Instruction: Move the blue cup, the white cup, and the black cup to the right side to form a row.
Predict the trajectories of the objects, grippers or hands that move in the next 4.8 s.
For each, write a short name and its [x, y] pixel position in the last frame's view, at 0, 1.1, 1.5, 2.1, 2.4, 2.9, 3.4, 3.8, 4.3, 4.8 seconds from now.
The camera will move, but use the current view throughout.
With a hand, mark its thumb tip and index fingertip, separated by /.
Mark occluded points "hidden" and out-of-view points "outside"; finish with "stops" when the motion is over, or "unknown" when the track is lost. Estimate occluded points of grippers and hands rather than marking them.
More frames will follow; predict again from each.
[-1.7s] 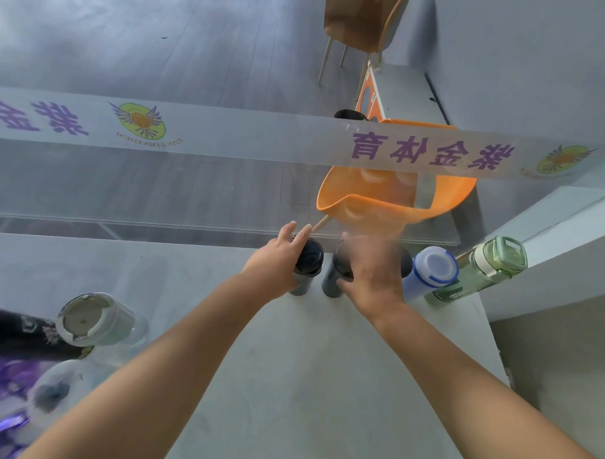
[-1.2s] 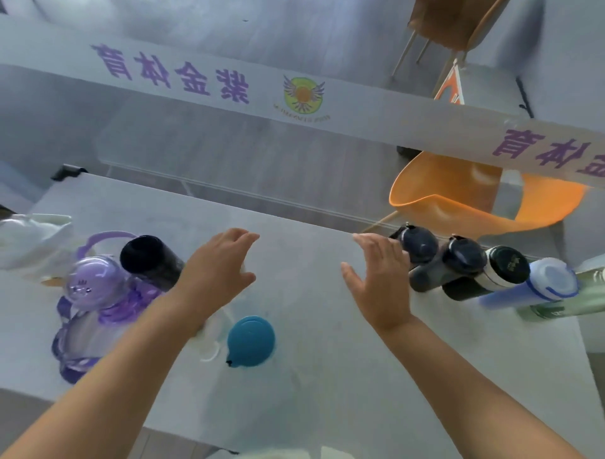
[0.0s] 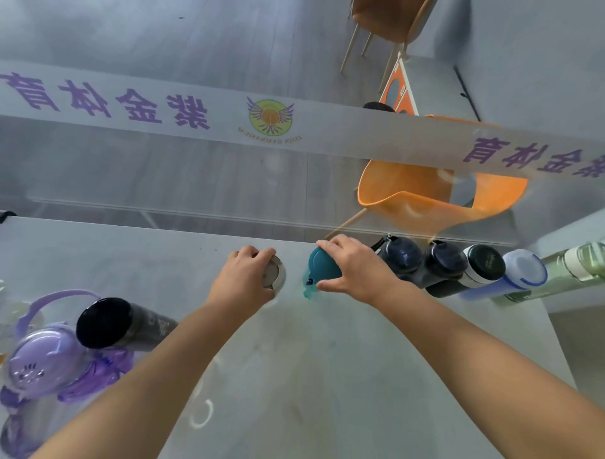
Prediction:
clear cup with cream lid: [272, 275] [316, 258] [317, 255] [302, 261] stops
teal blue bottle: [321, 269] [347, 262] [347, 262] [339, 267] stops
tall black thermos: [123, 326] [123, 326] [123, 326] [123, 326] [123, 326] [179, 302] [249, 258] [258, 255] [255, 251] [255, 251]
left hand: [271, 286]/[272, 248] [318, 268]/[317, 231] [315, 264]/[319, 228] [254, 279]/[250, 231] [148, 331]/[152, 271] [156, 308]/[177, 269] [242, 254]/[259, 225] [257, 254]/[267, 220] [202, 311]/[204, 253] [162, 410]/[199, 354]
right hand: [315, 284]/[319, 238] [347, 269]/[339, 226] [348, 270]/[338, 227] [307, 292]/[301, 246] [209, 355]/[210, 302] [160, 413]/[175, 354] [238, 356]/[251, 316] [251, 346]/[257, 310] [240, 353]/[246, 316] [219, 377]/[226, 338]

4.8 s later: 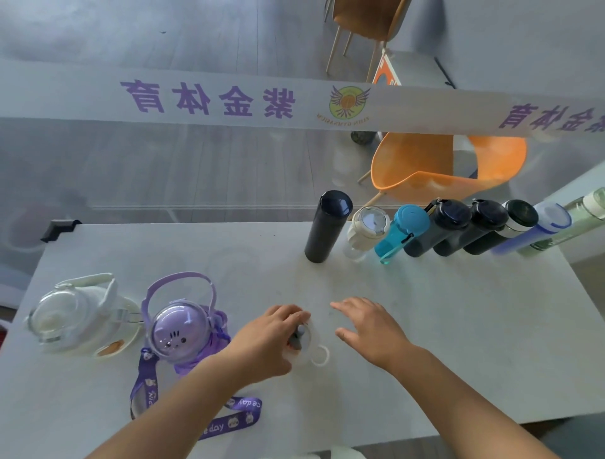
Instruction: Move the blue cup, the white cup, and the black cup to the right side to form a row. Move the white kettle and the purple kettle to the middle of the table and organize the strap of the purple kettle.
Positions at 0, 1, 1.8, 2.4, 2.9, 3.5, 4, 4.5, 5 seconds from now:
small white cup with ring loop: [299, 341] [281, 231] stops
purple kettle bottle with strap: [184, 334] [184, 334] [184, 334] [184, 334] [178, 334] [181, 331] [207, 263] [213, 239] [209, 236]
white kettle bottle with handle: [80, 319] [80, 319] [80, 319] [103, 312] [106, 307] [135, 242] [132, 240] [131, 238] [118, 236]
left hand: [292, 356]/[312, 308] [301, 235]/[265, 223] [280, 235]/[251, 209] [89, 326]/[55, 283] [86, 326]/[60, 277] [118, 241]/[103, 200] [122, 239]/[103, 197] [123, 241]/[105, 198] [139, 263]/[130, 228]
right hand: [334, 324]/[329, 295] [351, 299]/[342, 276] [327, 287]/[316, 268] [170, 354]/[164, 290] [143, 366]/[132, 298] [149, 355]/[142, 295] [180, 280]/[180, 231] [190, 251]/[186, 206] [193, 247]/[184, 204]

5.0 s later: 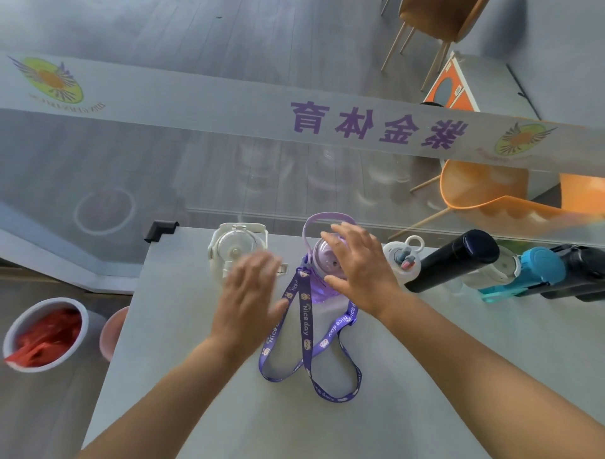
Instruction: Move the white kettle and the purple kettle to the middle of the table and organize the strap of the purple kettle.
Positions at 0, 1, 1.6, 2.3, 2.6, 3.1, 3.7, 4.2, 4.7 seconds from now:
purple kettle bottle with strap: [329, 262] [341, 262] [335, 259] [335, 263] [330, 263] [328, 263] [325, 262] [328, 260] [335, 266]
white kettle bottle with handle: [238, 252] [238, 252] [238, 252] [257, 260] [252, 259] [254, 254] [254, 252] [251, 253] [243, 255]
left hand: [284, 295]/[277, 256] [326, 287]/[329, 285] [303, 209]/[311, 185] [271, 258]/[263, 216] [256, 279]/[246, 221] [256, 261]/[243, 216] [259, 259]/[243, 215] [268, 252]/[248, 207] [340, 280]/[350, 230]
right hand: [328, 278]/[324, 233] [355, 297]/[357, 287] [364, 219]/[352, 200] [347, 257]/[340, 236] [334, 278]/[325, 230] [325, 278]/[326, 229] [323, 277]/[324, 228] [328, 282]/[340, 229] [361, 306]/[373, 261]

